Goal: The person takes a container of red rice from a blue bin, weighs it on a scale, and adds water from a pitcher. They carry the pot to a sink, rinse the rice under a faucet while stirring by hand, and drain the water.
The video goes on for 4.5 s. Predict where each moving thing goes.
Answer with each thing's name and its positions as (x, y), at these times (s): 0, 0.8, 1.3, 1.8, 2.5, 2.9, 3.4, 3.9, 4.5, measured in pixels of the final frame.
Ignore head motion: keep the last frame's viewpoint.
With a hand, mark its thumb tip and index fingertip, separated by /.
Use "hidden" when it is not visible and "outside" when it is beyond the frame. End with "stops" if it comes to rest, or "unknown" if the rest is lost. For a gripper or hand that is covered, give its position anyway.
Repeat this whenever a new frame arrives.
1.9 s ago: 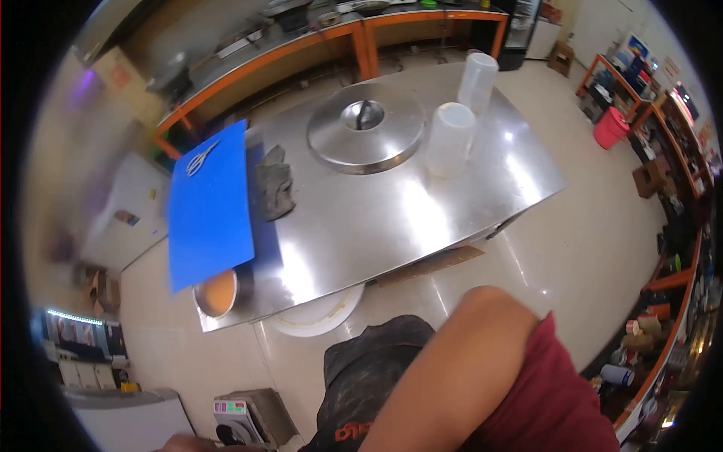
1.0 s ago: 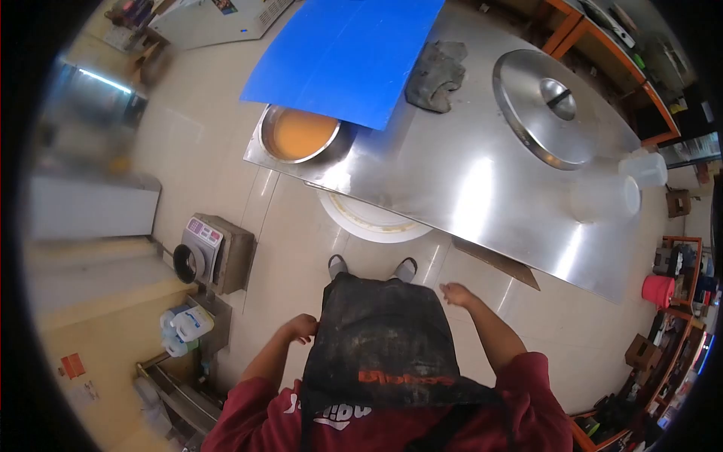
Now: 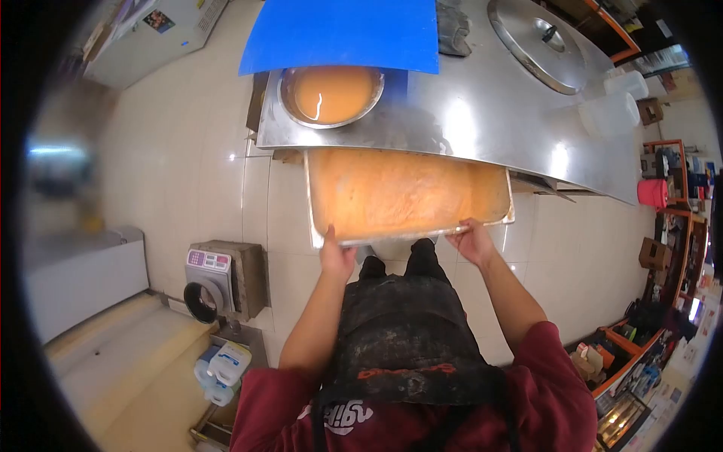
rectangular metal tray of orange flour: (409, 194) (539, 213) (514, 113) (495, 116) stops
large round white lid: (400, 176) (400, 176) (400, 176) (402, 165) (393, 143) (371, 135) (359, 145) (370, 154) (374, 161)
left hand: (331, 225)/(340, 221) (443, 249)/(446, 238) (435, 174)/(433, 167) (396, 186)/(393, 194) (416, 200)/(412, 172) (397, 202)/(400, 181) (382, 196)/(385, 184) (390, 193)/(391, 170) (386, 184)/(383, 165)
right hand: (465, 217)/(456, 214) (556, 317)/(553, 306) (578, 192)/(561, 195) (446, 225)/(450, 218) (412, 146)/(416, 141) (409, 144)/(413, 141) (394, 141)/(392, 122) (393, 159)/(397, 149) (412, 151)/(399, 152)

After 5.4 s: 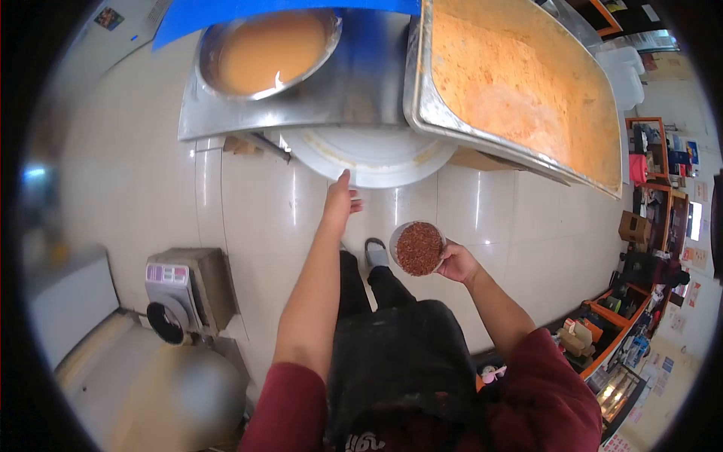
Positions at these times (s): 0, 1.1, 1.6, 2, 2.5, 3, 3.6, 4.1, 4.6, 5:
large round white lid: (371, 153) (293, 125) (293, 125) (293, 125) (293, 125) (293, 125) (293, 125) (335, 142) (330, 147) (280, 133)
small clear plastic cup: (418, 249) (159, 401) (138, 350) (142, 341) (143, 346) (139, 333) (360, 260) (394, 224) (367, 138) hidden
left hand: (344, 169)/(355, 182) (322, 415)/(330, 408) (351, 423)/(357, 420) (312, 423)/(322, 418) (305, 429)/(311, 420) (314, 426)/(320, 423) (247, 321)/(246, 316) (349, 170)/(343, 181) (392, 186)/(375, 157) (340, 208)/(344, 168)
right hand: (443, 255)/(421, 233) (161, 409)/(158, 392) (133, 348)/(136, 341) (148, 343)/(135, 332) (148, 342)/(143, 346) (138, 328)/(143, 327) (381, 270)/(376, 270) (403, 230)/(397, 226) (379, 156)/(381, 136) (373, 125)/(372, 114)

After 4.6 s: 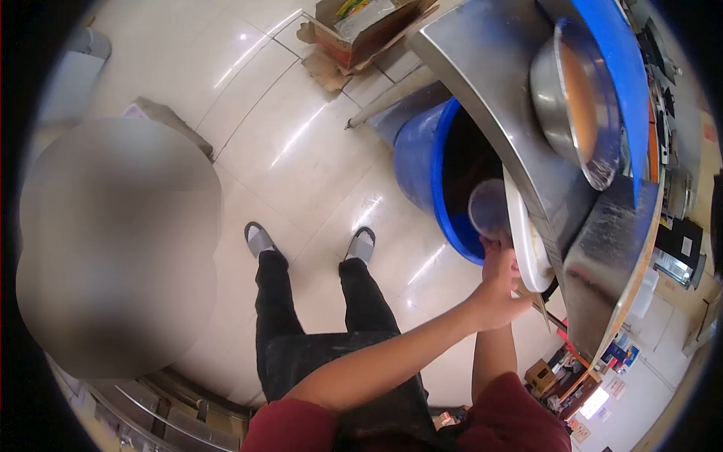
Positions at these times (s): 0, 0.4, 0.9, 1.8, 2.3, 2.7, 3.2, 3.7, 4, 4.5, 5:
large round white lid: (526, 232) (487, 160) (502, 197) (523, 232) (460, 167) stops
small clear plastic cup: (489, 208) hidden hidden (465, 283) (320, 304) (100, 195) (85, 173) (78, 182) (85, 198) (82, 208) (175, 229)
left hand: (527, 296)/(523, 256) (488, 287)/(504, 248) (498, 288)/(509, 244) (525, 277)/(508, 244) (211, 279)/(206, 263) (230, 402)/(230, 400) (255, 395)/(260, 389) (246, 395)/(251, 390) (239, 395)/(243, 389) (232, 392)/(235, 386) (175, 340)/(175, 326)
right hand: (489, 233)/(500, 217) (464, 179)/(470, 168) (451, 191)/(447, 182) (500, 302)/(490, 280) (344, 321)/(331, 288) (102, 189)/(106, 185) (86, 186)/(90, 155) (75, 189)/(80, 164) (84, 194)/(92, 191) (88, 211)/(92, 207) (186, 231)/(188, 212)

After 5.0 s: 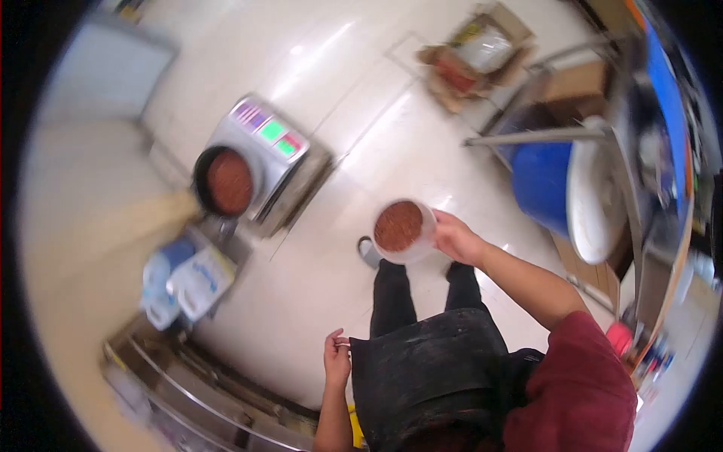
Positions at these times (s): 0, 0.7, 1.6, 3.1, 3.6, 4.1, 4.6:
large round white lid: (596, 194) (599, 227) (595, 210) stops
small clear plastic cup: (403, 231) (552, 288) hidden hidden hidden hidden hidden
left hand: (344, 346)/(343, 332) (592, 229)/(587, 235) (613, 265)/(604, 259) unknown
right hand: (431, 232)/(414, 215) (560, 303)/(555, 289) (592, 339)/(575, 346) outside outside outside/(570, 445) unknown

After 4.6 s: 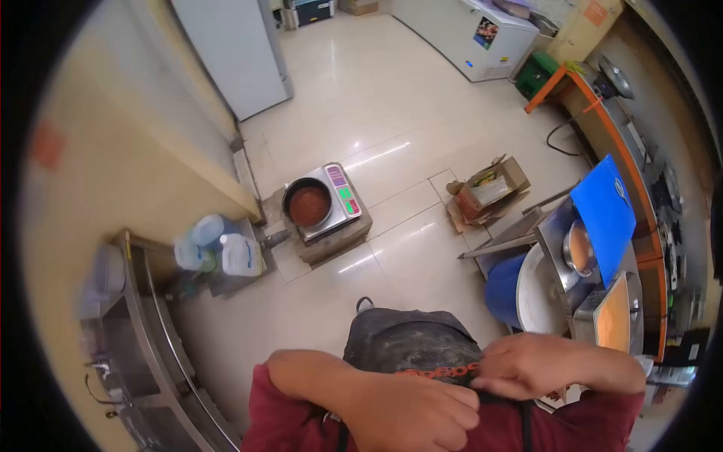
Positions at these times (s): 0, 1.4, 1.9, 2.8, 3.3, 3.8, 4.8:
black pot: (307, 203) (307, 203) (307, 203) (307, 203) (305, 204) (220, 279) (137, 396)
left hand: outside/(410, 450) outside (316, 386)/(330, 343) (350, 365)/(356, 369) (410, 385)/(419, 389) (316, 403)/(316, 407) (146, 412)/(150, 411)
right hand: (486, 398)/(487, 387) (444, 434)/(413, 419) (455, 319)/(449, 321) (328, 201)/(339, 205) (318, 208)/(322, 207) (227, 268)/(231, 270) (101, 381)/(104, 376)

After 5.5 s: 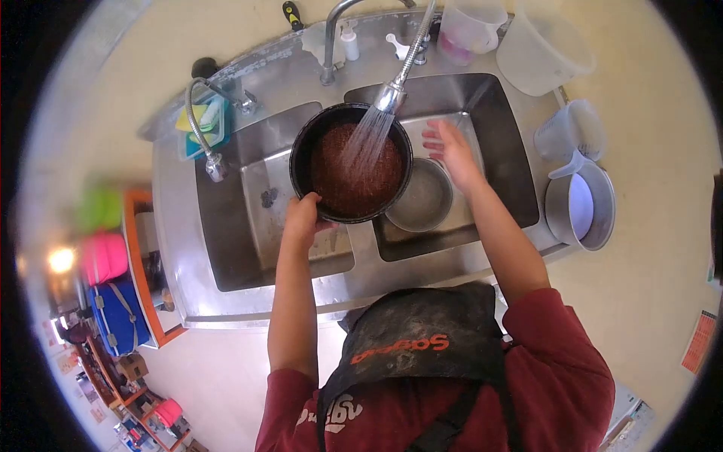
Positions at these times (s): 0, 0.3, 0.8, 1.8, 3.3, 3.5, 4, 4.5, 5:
black pot: (351, 163) (351, 163) (349, 164) (349, 165) (354, 180) (351, 172) stops
round metal strainer: (420, 195) (420, 195) (420, 195) (424, 173) (449, 142) stops
right hand: (438, 122)/(428, 122) (411, 81)/(414, 64) (387, 71)/(382, 53) (439, 164)/(439, 151) (361, 203)/(368, 165) (349, 179)/(349, 148) (337, 195)/(324, 161) (362, 189)/(345, 155) (342, 202)/(330, 173)

